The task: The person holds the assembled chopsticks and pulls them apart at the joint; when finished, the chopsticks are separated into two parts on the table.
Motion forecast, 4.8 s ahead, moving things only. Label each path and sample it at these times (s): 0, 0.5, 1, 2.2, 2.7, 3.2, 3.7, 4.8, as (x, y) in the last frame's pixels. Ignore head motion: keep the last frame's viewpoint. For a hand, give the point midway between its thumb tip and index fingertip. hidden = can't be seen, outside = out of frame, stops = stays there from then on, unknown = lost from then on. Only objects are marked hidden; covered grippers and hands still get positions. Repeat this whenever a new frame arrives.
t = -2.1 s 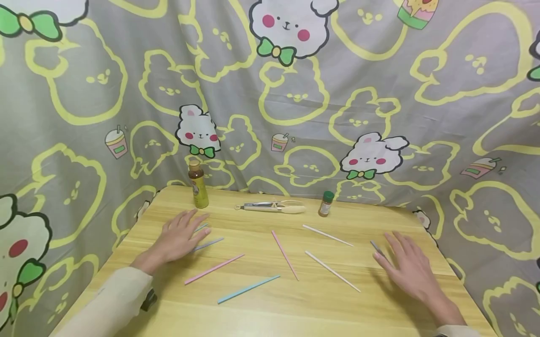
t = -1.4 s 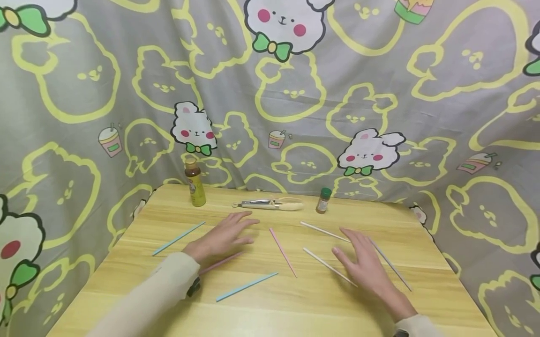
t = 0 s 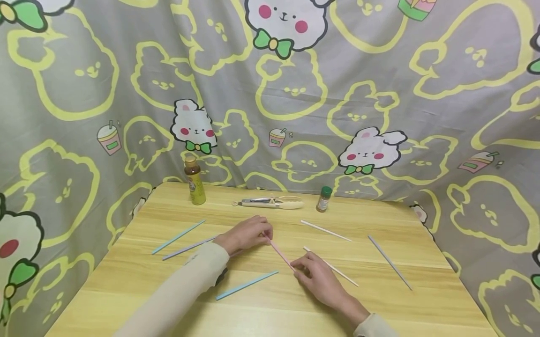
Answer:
pink chopstick handle half: (273, 243) (271, 248) (267, 253) hidden (234, 227) (248, 219) (254, 225) (251, 226)
pink chopstick tip half: (289, 264) (294, 260) (295, 258) hidden (328, 229) (304, 221) (285, 226) (284, 227)
left hand: (271, 244) (266, 247) (268, 256) unknown
right hand: (293, 274) (299, 267) (292, 262) unknown

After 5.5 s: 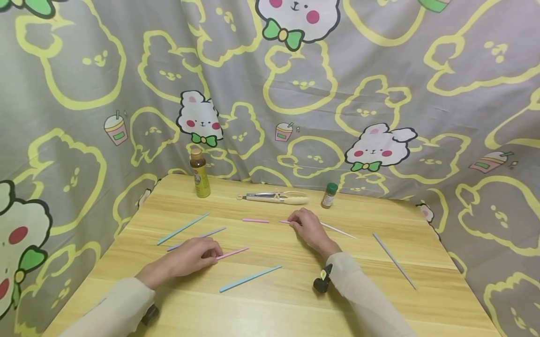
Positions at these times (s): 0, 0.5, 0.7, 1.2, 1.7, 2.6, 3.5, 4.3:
pink chopstick handle half: (211, 259) (229, 253) (246, 251) (264, 246) (268, 250) hidden (241, 229) (256, 229)
pink chopstick tip half: (236, 252) (256, 248) (272, 248) (284, 249) (291, 253) hidden (315, 230) (293, 230)
left hand: (219, 262) (239, 255) (252, 254) (268, 250) (271, 254) unknown
right hand: (289, 225) (284, 225) (278, 233) (279, 251) (286, 256) unknown

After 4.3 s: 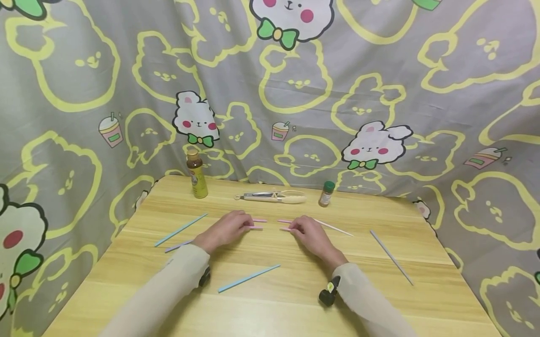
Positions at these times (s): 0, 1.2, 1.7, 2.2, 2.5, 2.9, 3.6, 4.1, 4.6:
light blue chopstick handle half: (235, 285) (235, 285) (241, 277) (248, 264) (257, 257) (264, 257) (233, 242) (249, 235) (256, 236)
light blue chopstick tip half: (266, 271) (266, 271) (267, 273) (270, 260) (276, 258) (281, 257) (330, 235) (306, 235) (286, 235)
left hand: (251, 229) (245, 260) (243, 281) (248, 268) (257, 260) (263, 260) (231, 246) (244, 237) (251, 238)
right hand: (290, 232) (288, 232) (289, 232) (274, 247) (272, 261) (279, 262) (327, 239) (303, 236) (286, 238)

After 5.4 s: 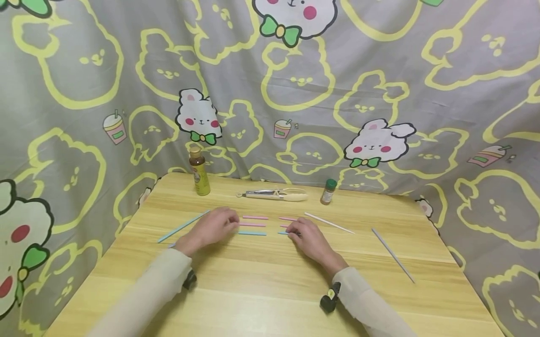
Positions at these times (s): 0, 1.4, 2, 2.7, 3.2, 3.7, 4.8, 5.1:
light blue chopstick handle half: (171, 234) (216, 233) (258, 243) (265, 247) (224, 230) (247, 238) (253, 241) (253, 241)
light blue chopstick tip half: (197, 218) (241, 229) (276, 245) (282, 249) (330, 227) (288, 241) (282, 244) (282, 244)
left hand: (237, 226) (222, 234) (260, 245) (264, 249) (223, 232) (246, 240) (253, 243) (253, 242)
right hand: (288, 236) (280, 229) (275, 246) (282, 252) (331, 229) (290, 243) (296, 243) (322, 249)

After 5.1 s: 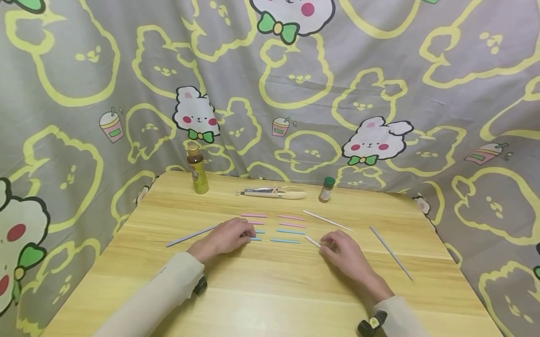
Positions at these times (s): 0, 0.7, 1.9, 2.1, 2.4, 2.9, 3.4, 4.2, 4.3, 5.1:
white chopstick handle half: (314, 242) (320, 238) (268, 243) (265, 242) (265, 245) (267, 248) (266, 246) (216, 224) (216, 228) (247, 248)
white chopstick tip half: hidden (338, 247) (286, 245) (288, 246) (288, 246) (286, 249) (284, 247) (331, 240) (330, 243) (288, 248)
left hand: (252, 240) (251, 241) (272, 246) (268, 246) (271, 247) (268, 251) (265, 251) (218, 231) (219, 232) (246, 250)
right hand: (321, 247) (333, 246) (279, 248) (280, 248) (281, 250) (282, 254) (282, 254) (331, 246) (329, 247) (288, 252)

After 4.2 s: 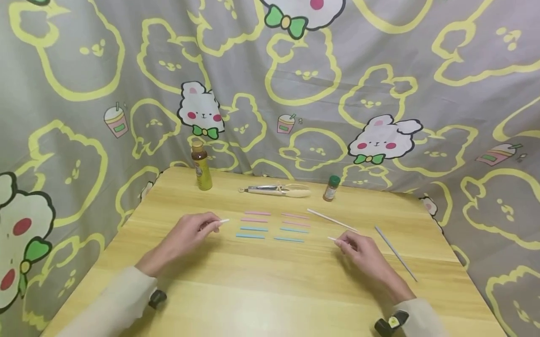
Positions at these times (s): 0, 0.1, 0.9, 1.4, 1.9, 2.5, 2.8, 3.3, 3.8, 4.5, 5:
white chopstick handle half: (219, 222) (220, 226) (251, 246) (252, 246) (253, 246) (252, 246) (253, 246) (253, 246) (253, 246) (256, 247) hidden
white chopstick tip half: (337, 241) (335, 243) (292, 247) stops
white chopstick handle half: (320, 214) (320, 214) (320, 214) (320, 214) (320, 214) (320, 214) (321, 215) (316, 214) (291, 221) (267, 243) (269, 248)
white chopstick tip half: (345, 226) (345, 226) (345, 226) (345, 226) (345, 226) (345, 226) (341, 224) (338, 224) (317, 229) (291, 249) (288, 249)
left hand: (222, 228) (222, 230) (249, 248) (252, 247) (252, 248) (252, 247) (252, 248) (251, 248) (253, 247) (266, 237) (272, 251)
right hand: (336, 246) (333, 247) (291, 251) (285, 251) (297, 239) (338, 219) (337, 224) (332, 223) (312, 229) (287, 249) (280, 252)

